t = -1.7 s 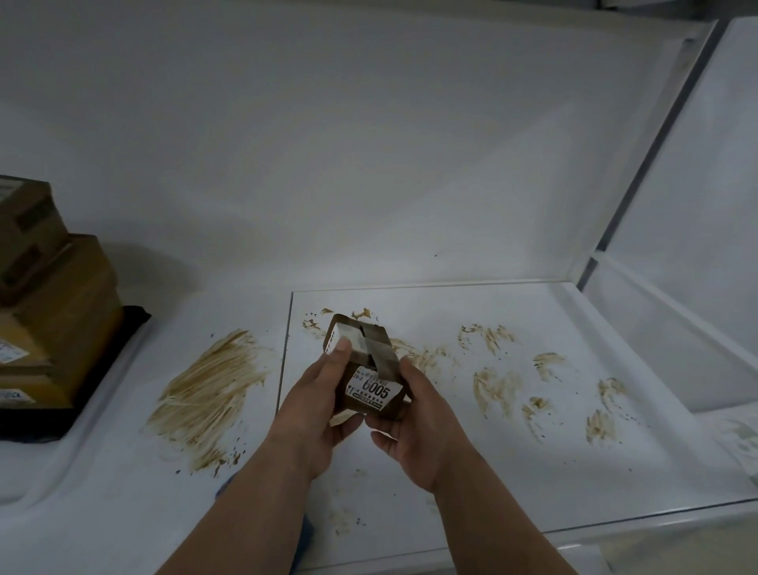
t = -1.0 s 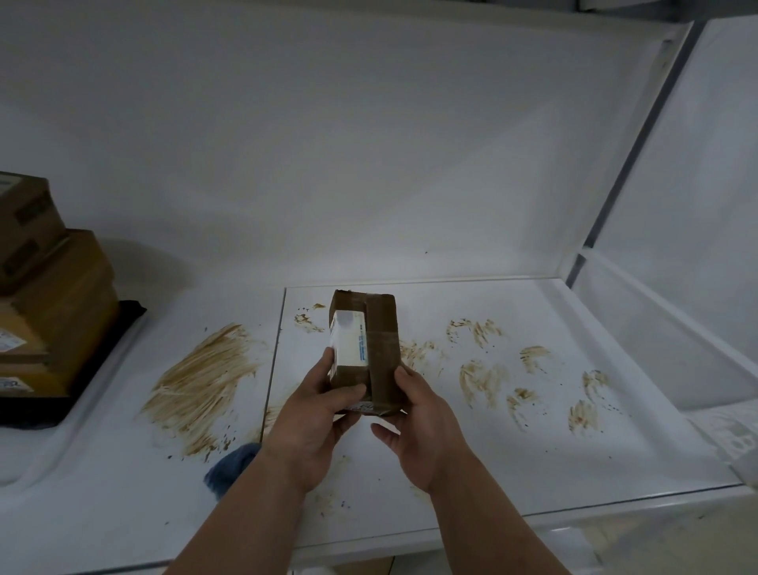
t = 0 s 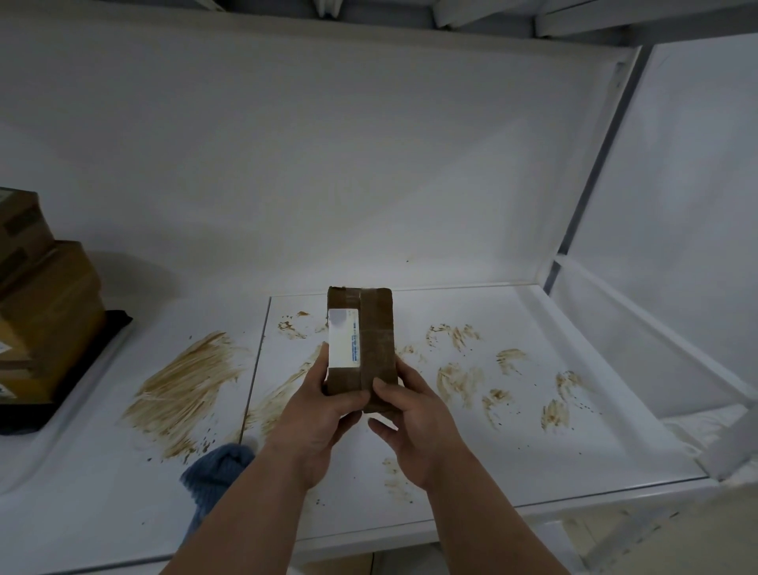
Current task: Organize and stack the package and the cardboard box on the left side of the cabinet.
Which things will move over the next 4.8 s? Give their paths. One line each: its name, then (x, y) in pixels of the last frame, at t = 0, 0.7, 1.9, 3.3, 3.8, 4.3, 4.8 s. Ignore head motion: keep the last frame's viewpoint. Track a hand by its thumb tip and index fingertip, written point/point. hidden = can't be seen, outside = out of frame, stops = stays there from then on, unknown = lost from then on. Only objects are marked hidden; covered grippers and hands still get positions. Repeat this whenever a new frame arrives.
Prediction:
small taped brown cardboard box labeled 6005: (360, 347) (292, 350) (0, 423) outside outside stops
left hand: (366, 402)/(352, 343) (279, 392)/(269, 350) outside outside outside outside outside
right hand: (373, 384)/(377, 353) (300, 397)/(307, 359) outside/(1, 433) outside outside outside outside

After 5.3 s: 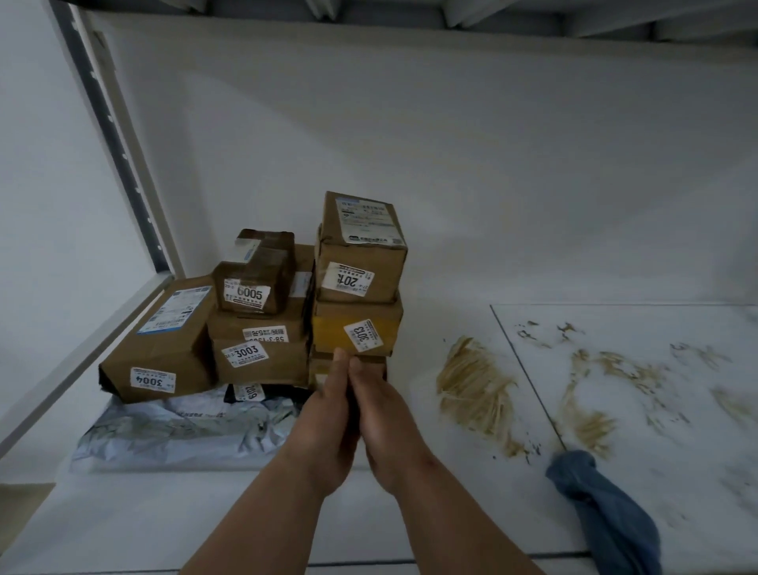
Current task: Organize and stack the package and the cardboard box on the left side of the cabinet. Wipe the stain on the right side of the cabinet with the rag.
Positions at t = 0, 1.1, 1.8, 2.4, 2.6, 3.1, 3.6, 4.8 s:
blue rag: (610, 516) (595, 518) (544, 487) (496, 489) (498, 491) (511, 518) (504, 501) (501, 490)
left hand: (352, 352)/(380, 356) (573, 459)/(565, 443) (516, 441)/(518, 437) (449, 436)/(462, 415) (448, 422)/(464, 405) (485, 424)/(488, 399) (427, 444)/(447, 419) (463, 513)/(461, 502)
right hand: (345, 359)/(324, 356) (615, 490)/(610, 483) (555, 430)/(550, 422) (489, 427)/(473, 433) (520, 422)/(513, 413) (492, 426)/(482, 432) (572, 422)/(555, 426) (484, 519)/(467, 473)

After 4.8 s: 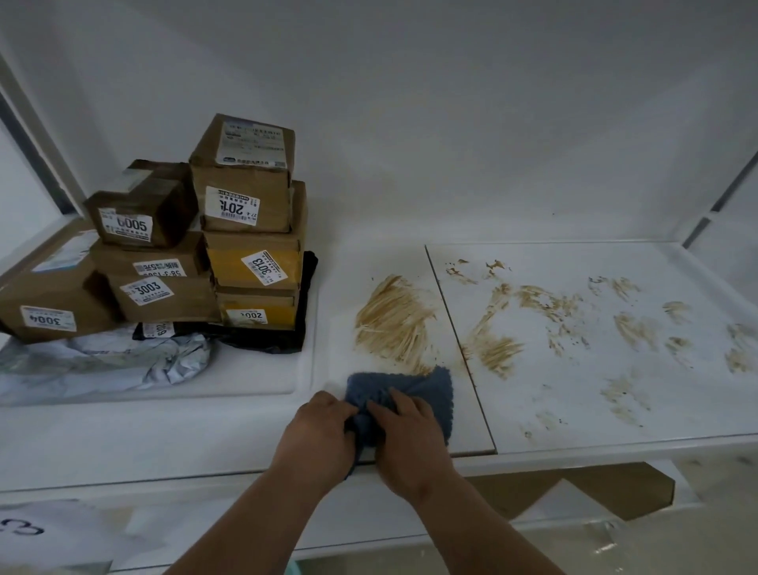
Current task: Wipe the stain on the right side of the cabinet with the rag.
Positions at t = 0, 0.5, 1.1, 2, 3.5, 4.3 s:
blue rag: (397, 407) (393, 409) (369, 392) (349, 398) (391, 398) (360, 371)
left hand: (350, 425)/(357, 417) (359, 410)/(370, 408) (351, 401)/(353, 378) (324, 422)/(334, 413) (339, 411)/(343, 412) (325, 400)/(321, 386)
right hand: (376, 430)/(368, 394) (383, 437)/(384, 433) (358, 418)/(345, 402) (343, 423)/(324, 403) (378, 430)/(361, 395) (324, 391)/(319, 361)

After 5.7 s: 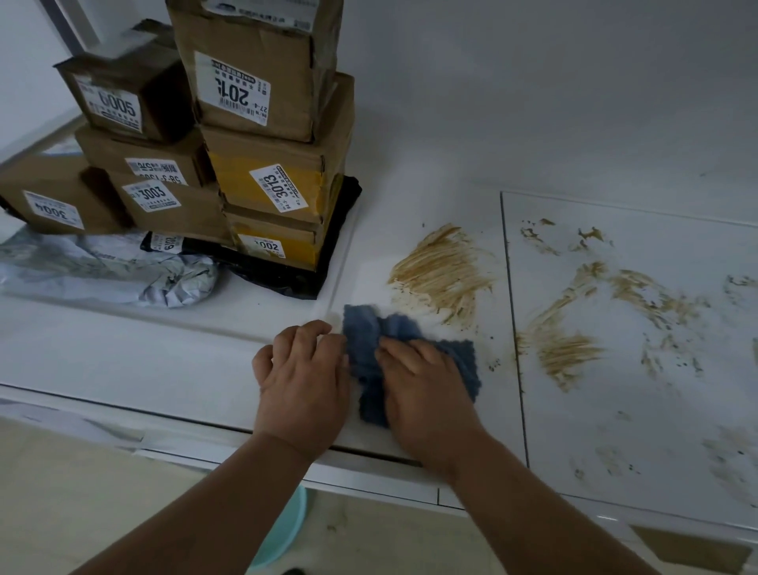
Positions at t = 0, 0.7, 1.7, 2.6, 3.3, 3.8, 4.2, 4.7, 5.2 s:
blue rag: (403, 362) (482, 355) (453, 337) (457, 330) (441, 366) (440, 381) (472, 368) (430, 413) (453, 395)
left hand: (339, 360)/(340, 347) (380, 364)/(374, 346) (369, 353)/(362, 335) (369, 350)/(358, 330) (372, 351)/(360, 331) (375, 350)/(363, 331) (377, 356)/(366, 336) (413, 388)/(392, 374) (413, 378)/(416, 332)
right hand: (391, 383)/(383, 354) (469, 366)/(470, 335) (439, 355)/(441, 313) (448, 337)/(444, 306) (412, 382)/(410, 350) (405, 399)/(405, 361) (450, 377)/(452, 344) (461, 396)/(477, 367) (490, 349)/(493, 353)

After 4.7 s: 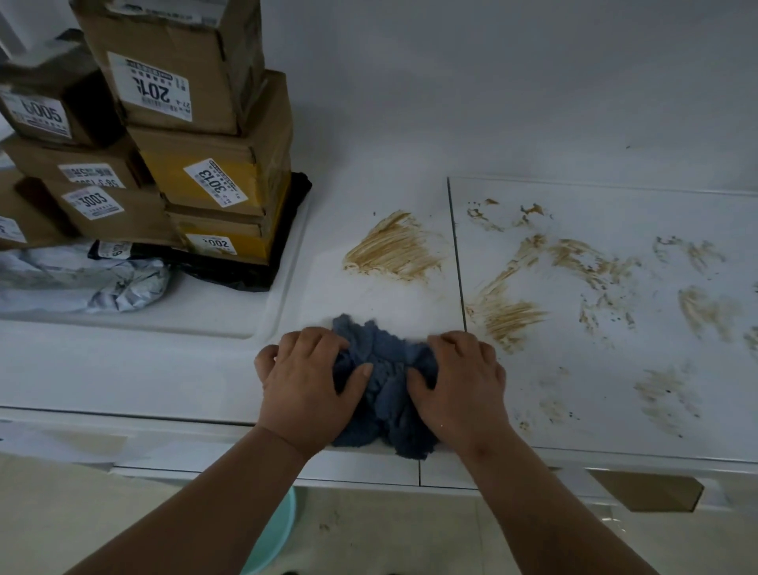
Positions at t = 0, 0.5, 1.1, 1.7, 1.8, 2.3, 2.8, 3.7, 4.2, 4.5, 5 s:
blue rag: (384, 385) (400, 364) (413, 254) (374, 366) (366, 367) (393, 375) (390, 347) (344, 304) (354, 279) (365, 287) (384, 279)
left hand: (363, 362)/(345, 353) (365, 354)/(367, 312) (349, 170)/(356, 183) (327, 321)/(314, 282) (338, 333)/(335, 300) (358, 357)/(366, 345) (290, 328)/(307, 312) (315, 307)/(324, 299) (309, 285)/(318, 275) (318, 294)/(328, 280) (333, 285)/(342, 272)
right hand: (412, 366)/(427, 339) (427, 316)/(428, 318) (505, 183)/(500, 207) (439, 317)/(454, 283) (390, 352)/(401, 306) (396, 386)/(389, 331) (401, 353)/(392, 326) (328, 315)/(318, 280) (349, 289)/(335, 273) (356, 305)/(345, 285) (369, 292)/(367, 270)

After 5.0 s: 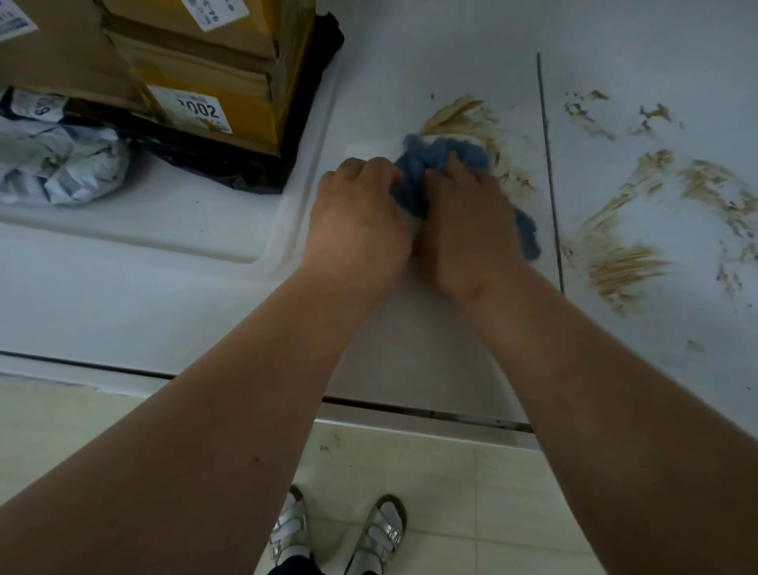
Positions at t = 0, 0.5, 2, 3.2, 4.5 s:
blue rag: (448, 193) (451, 204) (422, 201) (435, 162) (520, 191)
left hand: (379, 194)/(390, 176) (389, 173)/(403, 155) (344, 146)/(357, 102) (398, 153)/(402, 128) (427, 197)/(429, 173)
right hand: (421, 211)/(417, 179) (421, 227)/(403, 185) (386, 221)/(366, 169) (421, 187)/(399, 141) (513, 218)/(512, 165)

